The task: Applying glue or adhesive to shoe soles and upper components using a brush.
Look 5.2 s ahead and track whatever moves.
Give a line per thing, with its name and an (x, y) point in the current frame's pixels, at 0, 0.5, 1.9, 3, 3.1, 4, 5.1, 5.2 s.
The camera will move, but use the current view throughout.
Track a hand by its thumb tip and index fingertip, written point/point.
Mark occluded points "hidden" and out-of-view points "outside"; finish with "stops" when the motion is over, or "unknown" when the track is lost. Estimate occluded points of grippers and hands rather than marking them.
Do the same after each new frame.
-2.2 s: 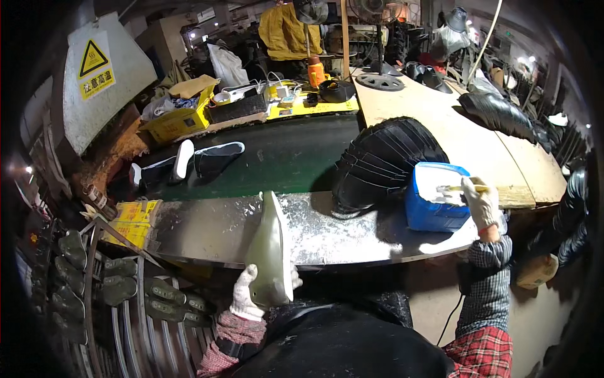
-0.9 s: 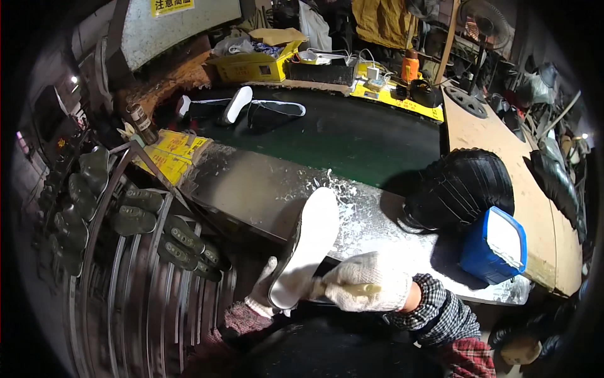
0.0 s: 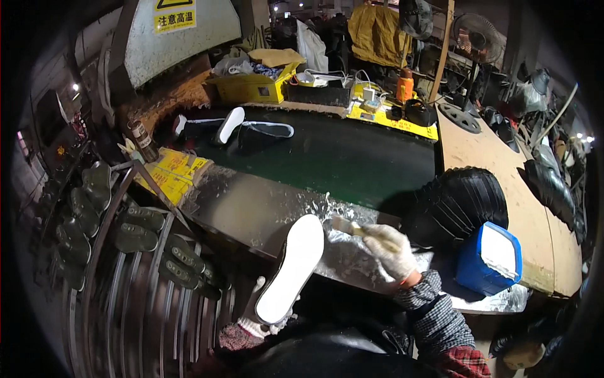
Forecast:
wooden-handled glue brush: (359, 232) (331, 221) (492, 293) (396, 230) (345, 231) (405, 268) (417, 257) (416, 258)
green shoe last with white insole: (288, 269) (280, 249) (243, 136) stops
black fabric shoe upper: hidden hidden (400, 223) (297, 247) (305, 258) (326, 237) (299, 185) (260, 130)
left hand: (260, 273)/(300, 284) (256, 261)/(284, 272) (394, 205)/(395, 231) (295, 266)/(306, 264) (307, 267)/(311, 256) (307, 237)/(310, 248) (308, 214)/(308, 209) (315, 188)/(309, 185)
right hand: (368, 240)/(365, 230) (328, 227)/(320, 214) (487, 308)/(496, 297) (417, 247)/(413, 235) (363, 237)/(360, 222) (405, 277)/(397, 271) (428, 265)/(427, 258) (428, 266)/(428, 258)

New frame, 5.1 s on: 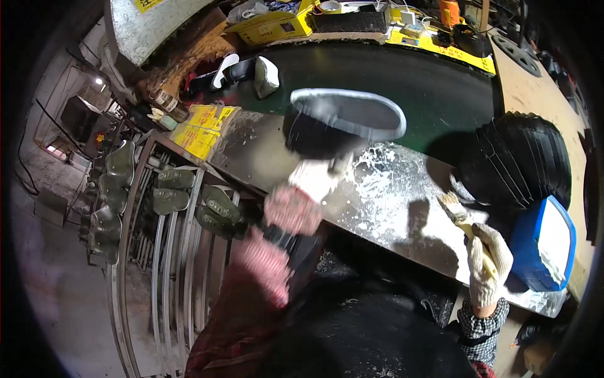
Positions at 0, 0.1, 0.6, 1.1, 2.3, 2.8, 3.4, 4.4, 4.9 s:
wooden-handled glue brush: (467, 227) (466, 227) (394, 224) (387, 238) hidden (566, 278) (374, 220) (386, 210) (319, 228)
black fabric shoe upper: (342, 121) (282, 66) stops
green shoe last with white insole: hidden hidden hidden (234, 335) (255, 235) (314, 207) (335, 223) (343, 212) (331, 204)
left hand: (344, 156)/(346, 150) (353, 124)/(349, 120) (252, 337)/(248, 337) (235, 318)/(231, 326) (224, 282)/(270, 260) (286, 228)/(327, 254) (290, 236)/(324, 244) (287, 222)/(324, 236) (280, 208)/(310, 211)
right hand: (477, 241)/(478, 230) (478, 241)/(480, 230) (414, 232)/(418, 218) (397, 248)/(401, 235) unknown

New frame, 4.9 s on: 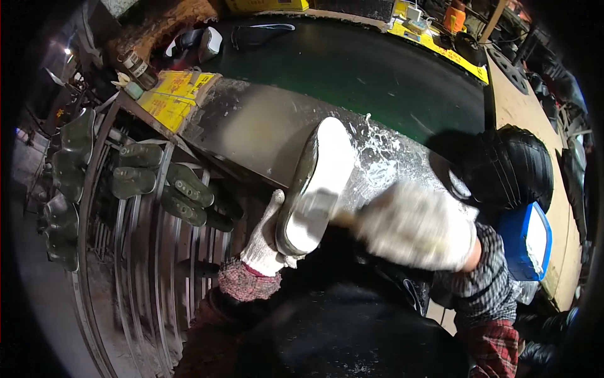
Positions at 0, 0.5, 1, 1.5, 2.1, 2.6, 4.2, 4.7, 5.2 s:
wooden-handled glue brush: (354, 219) (405, 189) (531, 271) (547, 283) (442, 163) (347, 241) (451, 225) (428, 207) (462, 248)
green shoe last with white insole: (316, 187) (279, 42) stops
black fabric shoe upper: hidden hidden (456, 170) (304, 163) (325, 179) (376, 150) (309, 49) stops
green shoe last with white insole: hidden hidden hidden hidden hidden hidden hidden (200, 278) (207, 266)
left hand: (278, 191)/(313, 195) (286, 98)/(292, 98) (465, 145)/(468, 156) (251, 181)/(276, 170) (327, 201)/(330, 181) (368, 183)/(372, 186) (302, 198)/(310, 201) (220, 290)/(217, 291) (217, 271)/(223, 270)
right hand: (384, 213)/(370, 200) (402, 219)/(406, 196) (527, 288)/(537, 277) (547, 281)/(548, 280) (452, 178)/(446, 163) (351, 265)/(350, 226) (465, 231)/(460, 220) (457, 217)/(456, 203) (467, 250)/(468, 243)

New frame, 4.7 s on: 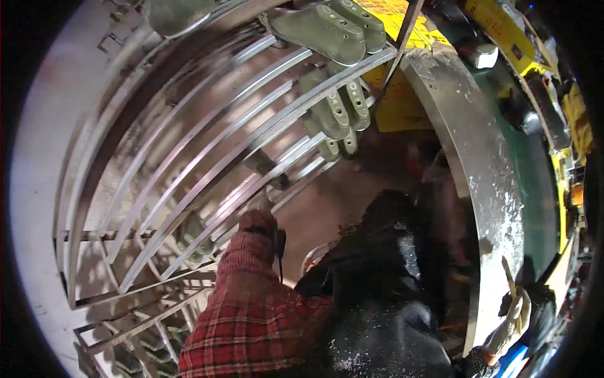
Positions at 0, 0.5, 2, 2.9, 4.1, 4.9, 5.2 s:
wooden-handled glue brush: (511, 282) (504, 318) (521, 266) (488, 310) (505, 340) outside (517, 354)
green shoe last with white insole: (266, 170) (283, 168) (423, 208) (440, 212) (504, 84) stops
black fabric shoe upper: hidden hidden hidden hidden hidden (453, 171) (457, 189)
left hand: (271, 194)/(264, 192) (289, 177)/(294, 180) (441, 220)/(446, 258) (457, 231)/(466, 249) (523, 200)/(508, 206) (460, 183)/(460, 194) (463, 223)/(461, 225)
right hand: (521, 300)/(520, 292) (506, 321)/(506, 317) (518, 277)/(519, 269) (490, 322)/(493, 306) (496, 343)/(509, 339) outside (513, 360)/(516, 356)

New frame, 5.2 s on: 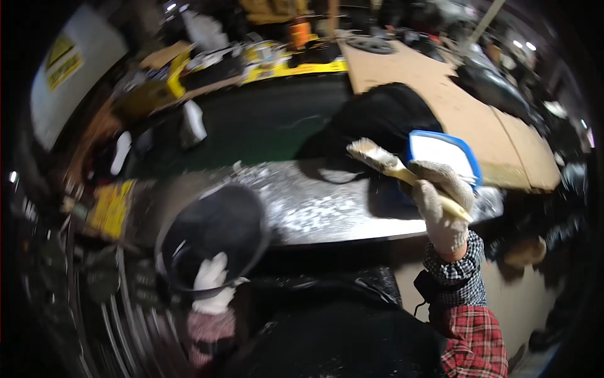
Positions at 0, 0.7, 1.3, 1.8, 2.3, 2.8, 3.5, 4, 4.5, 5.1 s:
wooden-handled glue brush: (406, 175) (202, 210) (352, 194) (356, 208) (312, 217) (276, 202) (290, 238) (313, 226) (476, 158) (418, 189)
black fabric shoe upper: (212, 241) (245, 215) (240, 218) (227, 141) (180, 129) stops
green shoe last with white insole: hidden hidden hidden hidden hidden outside (210, 361) (213, 336) (179, 259) (222, 260)
left hand: (219, 259)/(224, 259) (241, 223)/(246, 214) (227, 230)/(230, 252) (240, 162)/(230, 170) (240, 371)/(239, 372) outside (216, 366)/(220, 362) (204, 339)/(213, 331) (171, 308)/(206, 268) (203, 279)/(245, 284)
right hand: (413, 184)/(412, 173) (215, 223)/(209, 204) (351, 193)/(346, 190) (368, 211)/(365, 203) (330, 206)/(327, 201) (285, 193)/(290, 181) (293, 233)/(295, 230) (316, 231)/(319, 221) (484, 148)/(479, 151) (430, 189)/(422, 184)

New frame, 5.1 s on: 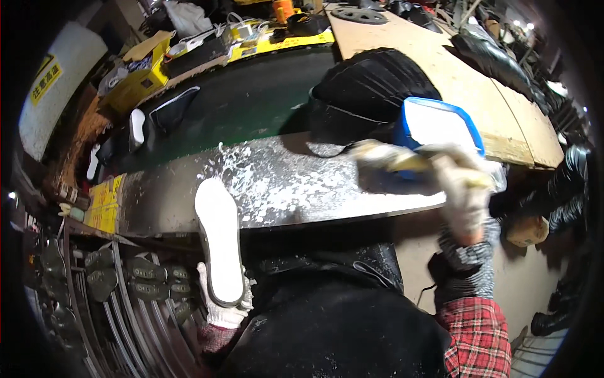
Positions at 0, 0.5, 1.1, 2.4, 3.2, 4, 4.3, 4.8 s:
wooden-handled glue brush: (420, 163) (262, 219) (244, 220) (307, 190) (435, 189) (480, 165) (478, 178) (216, 176)
green shoe last with white insole: (219, 241) (260, 239) (218, 226) (176, 112) stops
black fabric shoe upper: (342, 123) (342, 123) (342, 123) (342, 123) (341, 117) (185, 236) (203, 201) (219, 213)
left hand: (196, 263)/(238, 266) (208, 264)/(244, 257) (199, 243)/(223, 231) (171, 172)/(196, 172) (279, 97)/(291, 98) (186, 256)/(201, 248) (207, 223)/(218, 222) (227, 226)/(226, 213)
right hand: (433, 163)/(424, 157) (263, 215)/(264, 208) (225, 253)/(236, 245) (316, 217)/(306, 196) (434, 212)/(444, 190) (481, 166)/(486, 162) (480, 175)/(481, 173) (234, 189)/(227, 167)

